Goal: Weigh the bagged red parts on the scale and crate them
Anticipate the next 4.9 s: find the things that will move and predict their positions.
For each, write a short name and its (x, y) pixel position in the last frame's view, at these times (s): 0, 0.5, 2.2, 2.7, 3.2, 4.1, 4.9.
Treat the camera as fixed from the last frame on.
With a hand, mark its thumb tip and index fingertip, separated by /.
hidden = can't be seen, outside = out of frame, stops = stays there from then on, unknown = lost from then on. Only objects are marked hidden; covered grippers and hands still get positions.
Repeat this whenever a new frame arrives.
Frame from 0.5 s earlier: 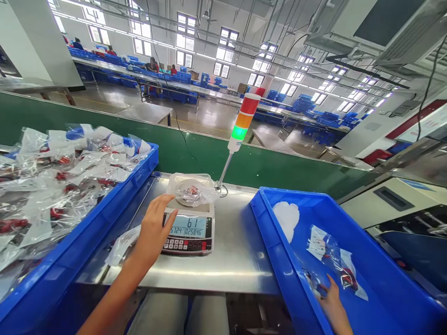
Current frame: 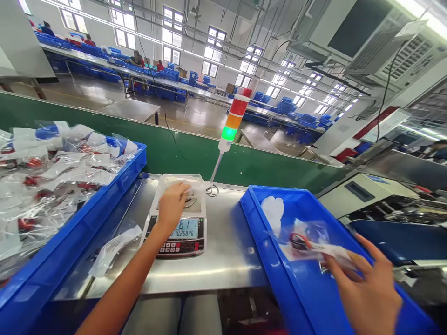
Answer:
clear bag of red parts: (190, 195) (37, 171) hidden hidden hidden hidden hidden
clear bag of red parts: (311, 244) (181, 195) hidden hidden hidden hidden hidden
clear bag of red parts: (319, 255) (319, 255) (175, 191) (179, 194) (184, 193) hidden hidden
clear bag of red parts: hidden hidden (302, 238) (299, 233) (301, 242) (220, 182) (180, 193)
left hand: (184, 189)/(190, 187) (26, 160)/(19, 152) unknown
right hand: (312, 242)/(332, 227) (206, 198)/(197, 190) (188, 195)/(181, 188) (285, 237)/(287, 232) (298, 253)/(295, 251) (232, 188)/(228, 189) (306, 240)/(307, 238)

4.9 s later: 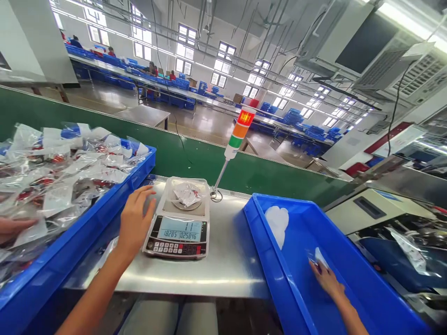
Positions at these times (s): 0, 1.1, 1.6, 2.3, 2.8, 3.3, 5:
clear bag of red parts: (187, 195) (44, 150) hidden hidden hidden hidden hidden
clear bag of red parts: (319, 261) (188, 193) (188, 196) (187, 195) (137, 171) hidden hidden
clear bag of red parts: hidden (325, 264) (320, 259) (316, 234) (183, 193) (184, 193) hidden
clear bag of red parts: hidden hidden hidden hidden (312, 258) (328, 254) (188, 194)
left hand: (153, 198)/(156, 194) (28, 153)/(24, 149) (151, 193)/(154, 192) (177, 196)/(184, 197) (111, 160)/(113, 160) (86, 165)/(64, 145) (124, 173)/(123, 163)
right hand: (312, 254)/(313, 252) (211, 196)/(206, 188) (313, 263)/(317, 259) (314, 240)/(316, 242) (202, 194)/(196, 191) (299, 239)/(306, 237) (293, 240)/(294, 232)

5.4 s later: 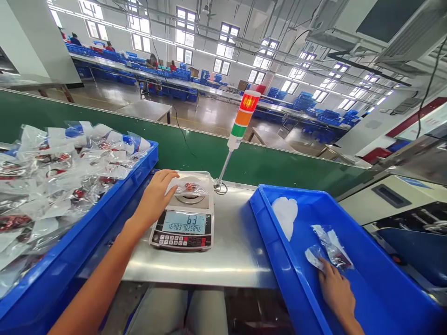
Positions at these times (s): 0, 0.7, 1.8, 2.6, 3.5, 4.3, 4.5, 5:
clear bag of red parts: (316, 258) (319, 233) (189, 190) (196, 187) hidden hidden hidden hidden
clear bag of red parts: (334, 248) hidden (332, 251) (321, 236) (185, 188) (192, 185) (190, 184) (52, 150)
clear bag of red parts: hidden hidden hidden hidden (314, 233) (330, 227) (282, 201) (189, 187)
left hand: (175, 184)/(179, 178) (177, 186)/(180, 189) (168, 190)/(166, 174) (195, 190)/(196, 191) (144, 195)/(148, 192) (181, 196)/(189, 194) (183, 185)/(187, 188) (57, 138)/(61, 154)
right hand: (320, 268)/(317, 258) (316, 238)/(320, 233) (322, 256)/(323, 253) (326, 245)/(330, 249) (316, 233)/(322, 234) (317, 228)/(315, 228) (280, 209)/(278, 210) (237, 187)/(234, 186)

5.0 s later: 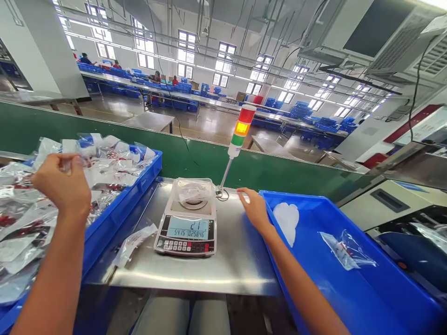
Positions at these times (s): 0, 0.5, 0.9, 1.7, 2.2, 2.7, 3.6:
clear bag of red parts: (192, 194) (192, 194) (196, 193) (196, 193) (176, 220) (197, 296) (208, 296)
clear bag of red parts: (347, 249) (347, 249) (330, 249) (293, 207) (195, 193) stops
left hand: (80, 150)/(81, 164) (172, 202)/(174, 196) (189, 199)/(193, 196) (182, 197)/(186, 198) (158, 190)/(162, 192) (179, 261)/(179, 275) (200, 271)/(204, 280)
right hand: (239, 193)/(235, 192) (329, 261)/(331, 259) (333, 259)/(336, 256) (302, 218)/(298, 216) (214, 186)/(211, 187) (216, 278)/(212, 292) (205, 304)/(211, 292)

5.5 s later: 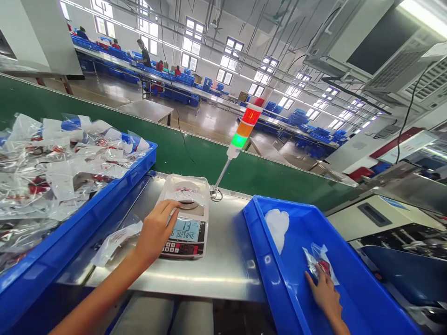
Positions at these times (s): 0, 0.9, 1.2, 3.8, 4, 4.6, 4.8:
clear bag of red parts: (183, 194) (179, 169) (87, 140) hidden hidden hidden hidden
clear bag of red parts: (321, 263) (240, 188) (184, 191) stops
clear bag of red parts: hidden hidden (315, 278) (339, 266) (314, 232) (246, 238) (242, 227)
left hand: (177, 209)/(182, 209) (167, 163)/(167, 163) (79, 134)/(81, 140) unknown
right hand: (311, 267)/(312, 263) (261, 194)/(253, 194) (200, 188)/(193, 188) (352, 266)/(333, 259) (326, 239)/(310, 230) (259, 237)/(251, 238) (258, 226)/(249, 225)

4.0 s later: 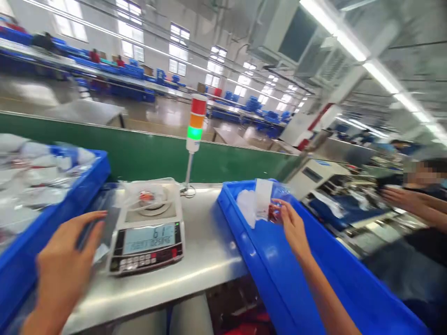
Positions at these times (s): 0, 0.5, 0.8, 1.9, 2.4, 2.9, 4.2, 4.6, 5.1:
clear bag of red parts: (269, 203) (215, 227) (209, 218) (147, 199) (147, 199) (150, 198) hidden hidden hidden
clear bag of red parts: hidden (274, 235) (274, 235) (274, 235) (276, 231) (255, 216) (144, 200) stops
clear bag of red parts: hidden hidden hidden hidden hidden hidden hidden (289, 237) (187, 178)
left hand: (112, 222)/(114, 214) (137, 201)/(145, 203) (137, 196)/(143, 200) (46, 227)/(60, 223) (107, 234)/(115, 233) (164, 202)/(167, 200) (109, 234)/(118, 232) (129, 217)/(137, 200) (146, 209)/(148, 196)
right hand: (279, 205)/(269, 201) (227, 223)/(223, 225) (223, 213)/(218, 214) (253, 199)/(253, 199) (282, 239)/(278, 237) (271, 216)/(273, 214) unknown

